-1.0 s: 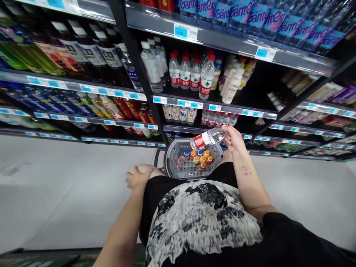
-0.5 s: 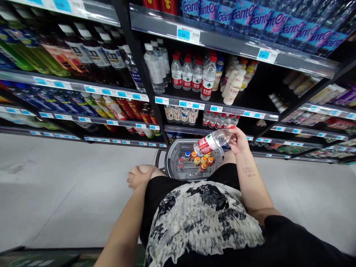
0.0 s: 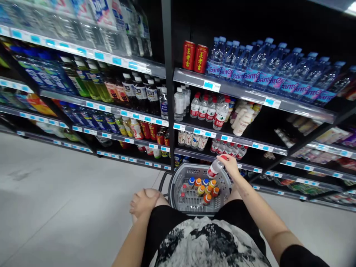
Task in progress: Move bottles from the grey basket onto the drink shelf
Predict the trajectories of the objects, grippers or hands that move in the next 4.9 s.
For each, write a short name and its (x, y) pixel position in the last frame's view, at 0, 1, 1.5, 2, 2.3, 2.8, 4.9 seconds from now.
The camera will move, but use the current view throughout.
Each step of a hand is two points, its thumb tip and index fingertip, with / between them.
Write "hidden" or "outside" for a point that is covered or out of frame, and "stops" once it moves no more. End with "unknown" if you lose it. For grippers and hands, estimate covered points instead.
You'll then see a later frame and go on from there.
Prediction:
clear water bottle with red cap and label: (216, 166) (211, 116) (209, 117) (209, 116) (211, 117) (212, 117) (211, 113)
right hand: (218, 157)/(218, 158) (209, 104)/(212, 104) (205, 107)/(207, 104) (206, 112)/(206, 109) (210, 116)/(210, 109) (213, 114)/(212, 109) unknown

